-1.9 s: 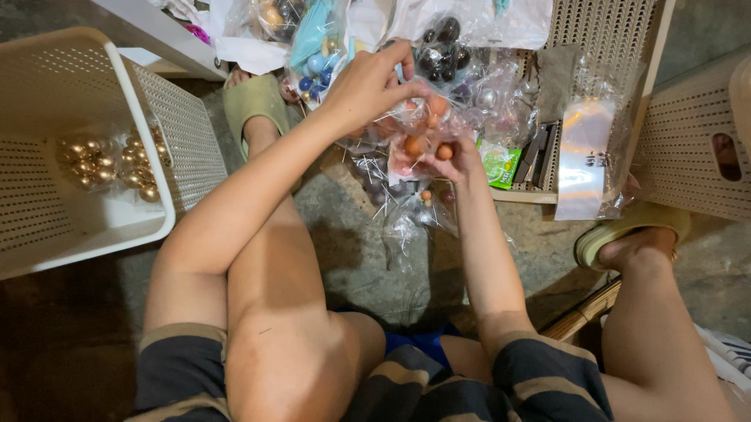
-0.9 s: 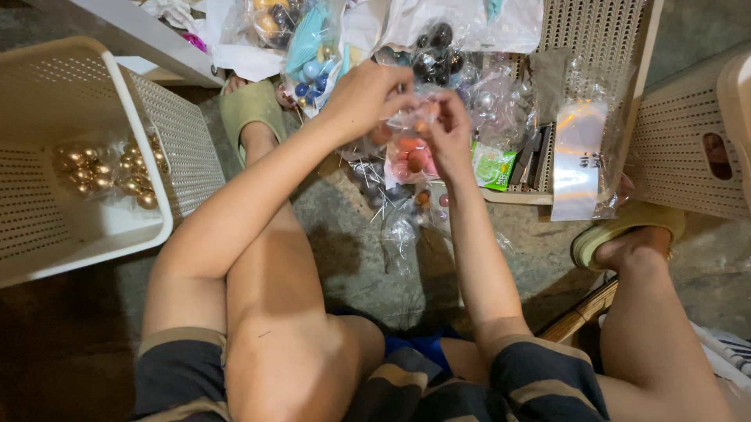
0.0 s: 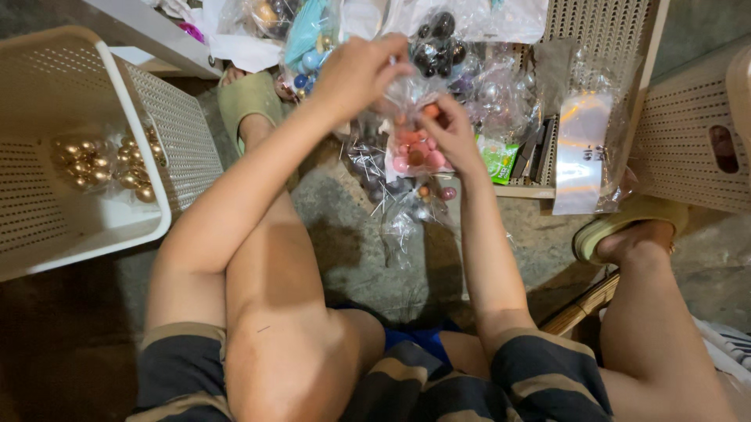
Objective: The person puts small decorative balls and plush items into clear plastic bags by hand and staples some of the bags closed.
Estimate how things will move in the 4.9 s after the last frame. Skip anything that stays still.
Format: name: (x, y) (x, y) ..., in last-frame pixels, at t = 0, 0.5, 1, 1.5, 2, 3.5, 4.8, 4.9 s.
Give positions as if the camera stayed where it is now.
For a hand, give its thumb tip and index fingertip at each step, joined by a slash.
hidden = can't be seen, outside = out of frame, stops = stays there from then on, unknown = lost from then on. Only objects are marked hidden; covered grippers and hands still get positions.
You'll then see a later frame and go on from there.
clear bag of orange balls: (378, 105) (373, 109) (372, 119) (383, 106) (386, 139) (365, 159) (353, 162) (356, 165)
crumpled clear plastic bag: (411, 100) (405, 96) (453, 85) (551, 45) stops
large orange ball pick: hidden hidden hidden hidden hidden (415, 147) (438, 121) (403, 147)
left hand: (407, 70)/(398, 63) (410, 65)/(397, 55) (401, 48)/(386, 56) (399, 43)/(392, 53) (378, 134)/(387, 87) (400, 107)/(409, 97) (374, 118)/(388, 108) (375, 119)/(392, 109)
right hand: (419, 120)/(421, 110) (403, 129)/(412, 117) (471, 92)/(472, 66) (399, 124)/(425, 88) (449, 89)/(441, 86) (399, 165)/(396, 121) (434, 142)/(435, 105) (420, 157)/(420, 119)

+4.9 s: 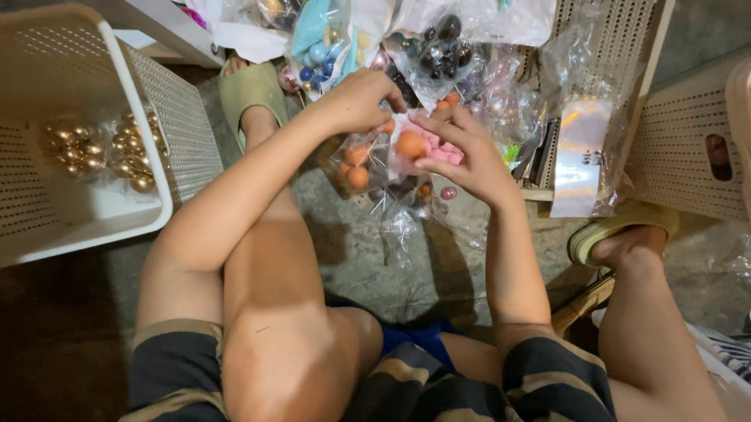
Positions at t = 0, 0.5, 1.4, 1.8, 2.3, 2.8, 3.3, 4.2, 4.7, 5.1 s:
clear bag of orange balls: (360, 162) (360, 159) (359, 164) (357, 164) (379, 150) (374, 146) (378, 142) (367, 159) (363, 158) (359, 157)
large orange ball pick: (411, 145) (370, 154) (368, 159) (366, 160) (390, 145) (378, 145) hidden hidden hidden hidden
bunch of small orange ball picks: (447, 104) (447, 104) (428, 89) (430, 97) (437, 117) (393, 133) (393, 130) hidden hidden hidden
left hand: (381, 117)/(399, 107) (373, 116)/(396, 112) (372, 125)/(393, 120) (374, 120)/(391, 119) (400, 102)/(414, 88) (380, 102)/(397, 87) (374, 96)/(383, 89) (372, 101)/(389, 98) (368, 104)/(383, 101) (364, 107)/(381, 102)
right hand: (427, 157)/(428, 118) (437, 123)/(434, 102) (409, 116)/(420, 100) (439, 78)/(435, 77) (458, 66)/(436, 110) (442, 88)/(415, 92) (486, 80)/(447, 85) (455, 102)/(453, 91) (446, 103)/(442, 89) (448, 101)/(446, 97)

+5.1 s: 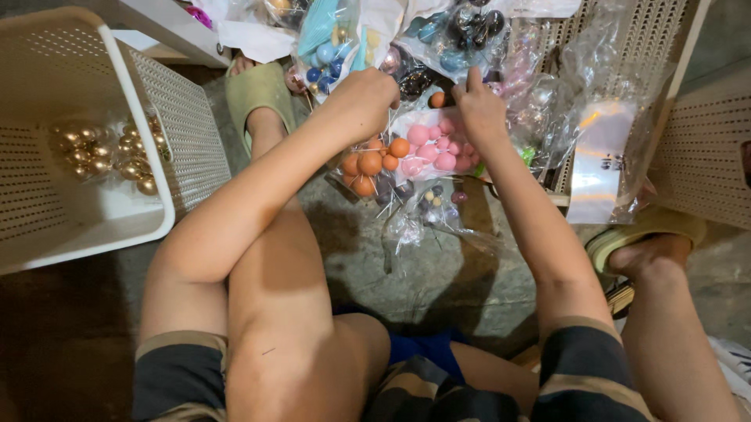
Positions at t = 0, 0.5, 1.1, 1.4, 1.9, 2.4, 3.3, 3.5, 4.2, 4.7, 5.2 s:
clear bag of orange balls: (370, 162) (371, 164) (418, 148) (402, 125) (407, 123) (408, 124) (416, 139) (414, 139) (415, 138) (419, 91) (313, 18)
small orange ball pick: (438, 100) (410, 130) (525, 116) hidden hidden hidden hidden hidden hidden hidden hidden
white packet of blue balls and teal fans: (324, 45) (324, 45) (324, 45) (324, 45) (324, 45) (324, 45) (324, 45) (324, 45) (324, 45) (324, 45) (407, 23)
white packet of light blue balls and fans: (375, 35) (375, 35) (375, 35) (375, 35) (375, 35) (375, 35) (375, 35) (375, 35) (353, 84) hidden hidden
left hand: (375, 110)/(393, 105) (378, 116)/(395, 107) (419, 106)/(439, 87) (393, 85)/(414, 62) (391, 83)/(410, 60) (394, 85)/(411, 65) (413, 110)/(434, 91) (411, 108)/(433, 89) (392, 39)/(405, 9) (411, 113)/(434, 41) outside
right hand: (462, 103)/(460, 98) (440, 128)/(438, 119) (533, 138)/(523, 95) (467, 173)/(461, 163) (443, 184)/(440, 161) (423, 182)/(417, 169) (474, 133)/(488, 113) (466, 132)/(472, 112) (419, 151)/(418, 136) (482, 90)/(468, 67) (366, 73)/(342, 68)

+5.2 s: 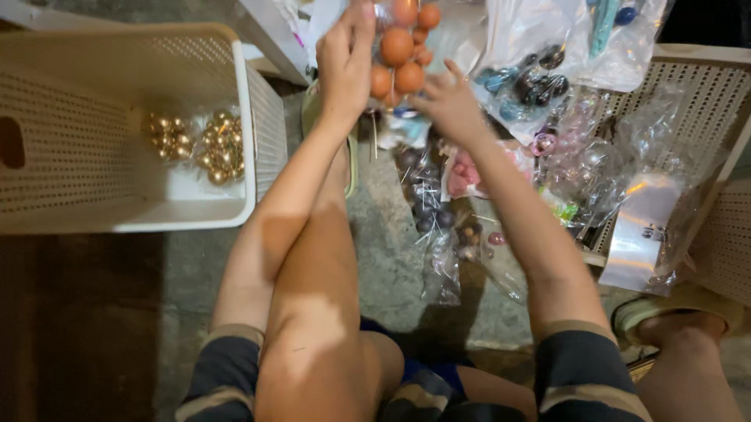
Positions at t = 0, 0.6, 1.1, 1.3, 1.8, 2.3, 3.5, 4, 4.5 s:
clear bag of orange balls: (401, 53) (357, 11) outside outside outside outside (387, 4) (472, 90) (429, 74)
white packet of blue balls and teal fans: (487, 70) (564, 60) (523, 62) (523, 62) (511, 88) (515, 68) (515, 68) (533, 106) (503, 104)
white packet of light blue balls and fans: hidden (643, 48) (590, 122) stops
shiny magenta ball pick: hidden hidden hidden hidden hidden hidden (452, 108) (462, 136) (462, 136)
left hand: (367, 9)/(371, 13) outside outside outside outside outside outside (447, 76)/(489, 34) (408, 63)/(422, 26)
right hand: (431, 105)/(410, 97) (576, 140)/(538, 117) (381, 60)/(373, 35) (359, 54)/(352, 27) (469, 41)/outside (316, 42)/(309, 21) (488, 122)/(483, 110) (512, 148)/(538, 133) (510, 133)/(518, 110)

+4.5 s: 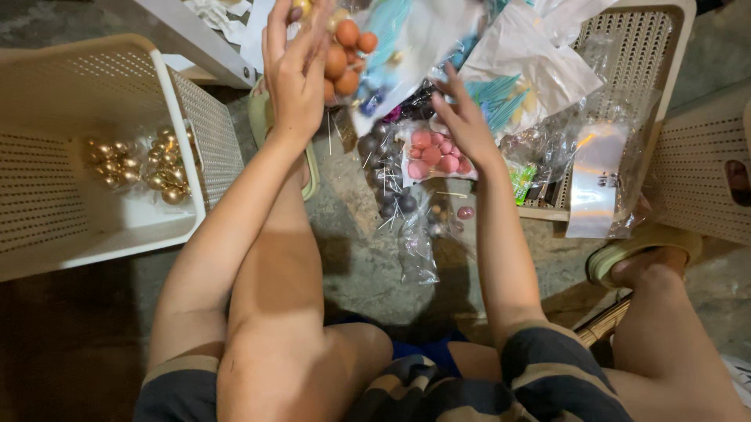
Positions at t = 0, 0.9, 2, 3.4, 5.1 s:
clear bag of orange balls: (345, 56) (356, 69) (407, 165) (383, 155) (384, 155)
white packet of light blue balls and fans: (516, 91) (516, 91) (533, 121) (418, 124) (418, 124)
white packet of teal balls: outside outside outside (471, 28) (348, 32)
left hand: (321, 48)/(326, 8) (336, 53)/(352, 11) (408, 122)/(420, 120) (396, 110)/(412, 112) (391, 110)/(404, 115)
right hand: (444, 104)/(448, 81) (401, 137)/(399, 123) (555, 155)/(540, 133) (449, 53)/(444, 39) (360, 101)/(346, 78)

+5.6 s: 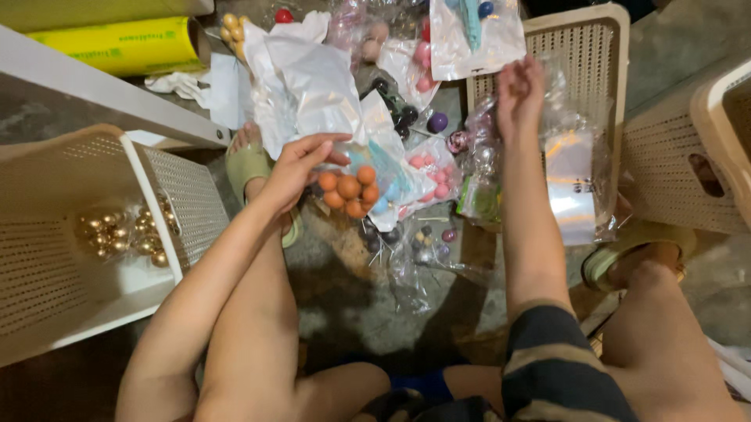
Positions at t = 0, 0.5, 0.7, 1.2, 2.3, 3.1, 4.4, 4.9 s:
clear bag of orange balls: (349, 191) (346, 189) (346, 189) (350, 181) (356, 173) (363, 174) (387, 166) (368, 178)
shallow beige perforated tray: (549, 117) (549, 117) (549, 117) (549, 117) (564, 113) (558, 86) (539, 136) (539, 136)
clear bag of brown balls: hidden hidden hidden hidden (644, 190) (644, 190) (604, 185) (622, 178)
left hand: (328, 143)/(346, 138) (325, 143)/(342, 138) (327, 140)/(343, 134) (329, 134)/(345, 129) (334, 126)/(350, 121) (342, 124)/(355, 119) (346, 120)/(362, 113) (343, 127)/(357, 119)

